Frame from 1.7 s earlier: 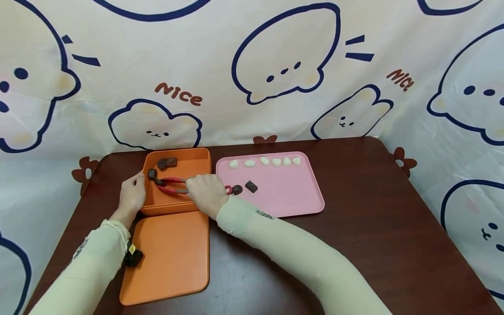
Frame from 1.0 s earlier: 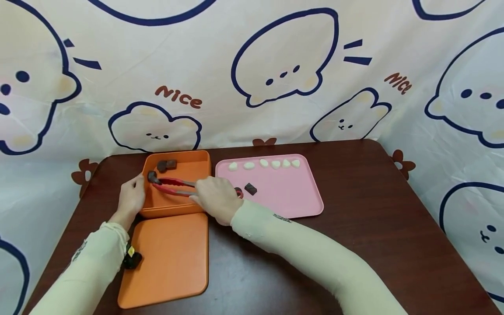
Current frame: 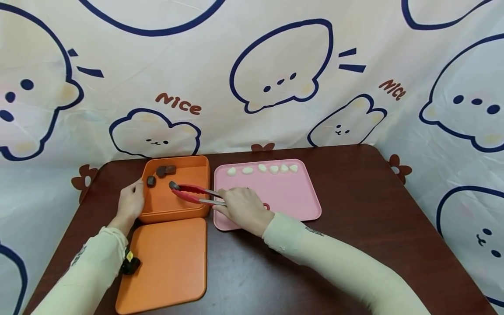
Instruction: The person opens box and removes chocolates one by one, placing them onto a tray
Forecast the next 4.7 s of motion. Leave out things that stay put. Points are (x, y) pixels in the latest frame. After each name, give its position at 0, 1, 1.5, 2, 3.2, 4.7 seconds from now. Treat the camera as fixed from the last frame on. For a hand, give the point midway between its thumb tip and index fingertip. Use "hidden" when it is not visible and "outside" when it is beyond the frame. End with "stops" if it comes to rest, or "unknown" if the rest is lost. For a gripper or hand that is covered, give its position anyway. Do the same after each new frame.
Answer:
red-tipped metal tongs: (213, 196) (237, 199) (253, 201) (268, 204) (295, 206) (294, 195)
oval dark chocolate: (174, 186) (202, 181) (220, 182) (235, 185) (263, 190) (265, 190)
right hand: (212, 203) (240, 207) (257, 210) (272, 212) (298, 217) (294, 204)

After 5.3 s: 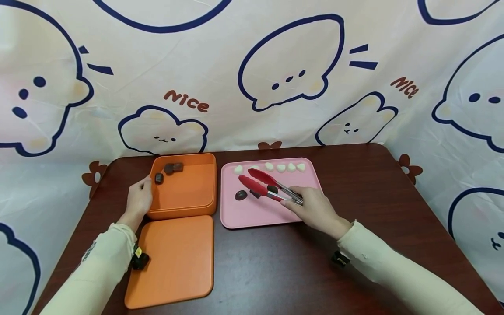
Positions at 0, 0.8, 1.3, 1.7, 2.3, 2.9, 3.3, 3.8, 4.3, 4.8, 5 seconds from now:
red-tipped metal tongs: (277, 191) (247, 184) (230, 182) (222, 179) (205, 175) (200, 173) (202, 175) (202, 174) (203, 179) (214, 182) (221, 184)
right hand: (278, 200) (248, 194) (229, 190) (218, 184) (202, 177) (198, 176) (201, 180) (200, 180) (203, 185) (215, 190) (221, 193)

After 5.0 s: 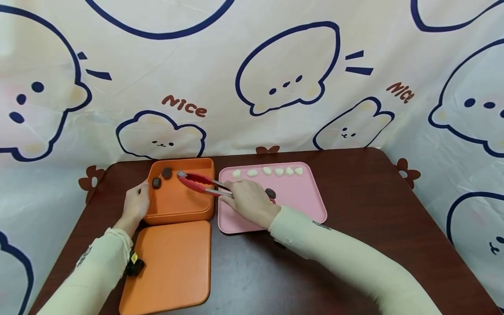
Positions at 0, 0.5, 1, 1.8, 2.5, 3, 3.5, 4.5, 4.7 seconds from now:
red-tipped metal tongs: (218, 188) (233, 195) (248, 198) (274, 201) (301, 203) (313, 205) (313, 207) (305, 195) (296, 195)
square brown chocolate: (182, 175) (197, 179) (214, 180) (240, 181) (268, 182) (282, 185) (281, 193) stops
right hand: (218, 197) (235, 205) (250, 204) (277, 208) (302, 210) (315, 210) (316, 213) (305, 204) (297, 205)

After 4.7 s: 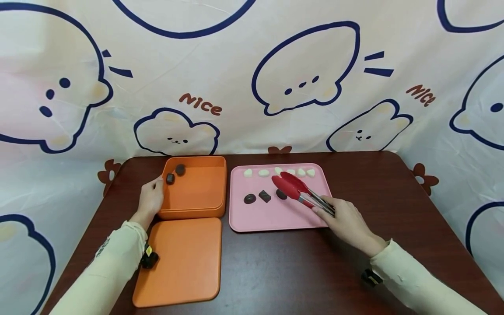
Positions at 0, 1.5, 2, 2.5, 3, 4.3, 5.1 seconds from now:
red-tipped metal tongs: (309, 196) (244, 185) (230, 184) (218, 181) (206, 179) (207, 179) (219, 188)
right hand: (309, 206) (246, 195) (227, 187) (215, 182) (204, 174) (206, 180) (217, 193)

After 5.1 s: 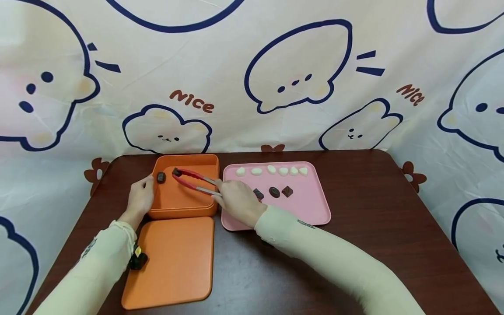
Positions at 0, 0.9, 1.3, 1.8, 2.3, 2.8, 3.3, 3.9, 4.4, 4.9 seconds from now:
red-tipped metal tongs: (211, 186) (230, 194) (252, 198) (274, 201) (294, 205) (316, 204) (330, 207) (328, 212) (330, 208) (329, 199)
round dark chocolate: (176, 172) (193, 176) (215, 176) (240, 178) (259, 180) (282, 178) (298, 182) (294, 189) stops
right hand: (210, 192) (231, 204) (253, 203) (276, 210) (294, 213) (316, 211) (331, 213) (330, 222) (331, 214) (330, 205)

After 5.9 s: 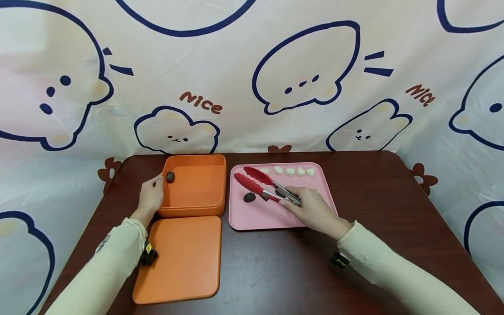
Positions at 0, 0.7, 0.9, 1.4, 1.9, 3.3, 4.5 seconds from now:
red-tipped metal tongs: (272, 190) (230, 182) (224, 181) (212, 182) (204, 185) (204, 180) (225, 186)
rectangular dark chocolate: (170, 177) (170, 177) (170, 177) (170, 177) (170, 177) (172, 177) (186, 179)
right hand: (274, 198) (232, 189) (223, 187) (211, 188) (202, 191) (202, 184) (224, 188)

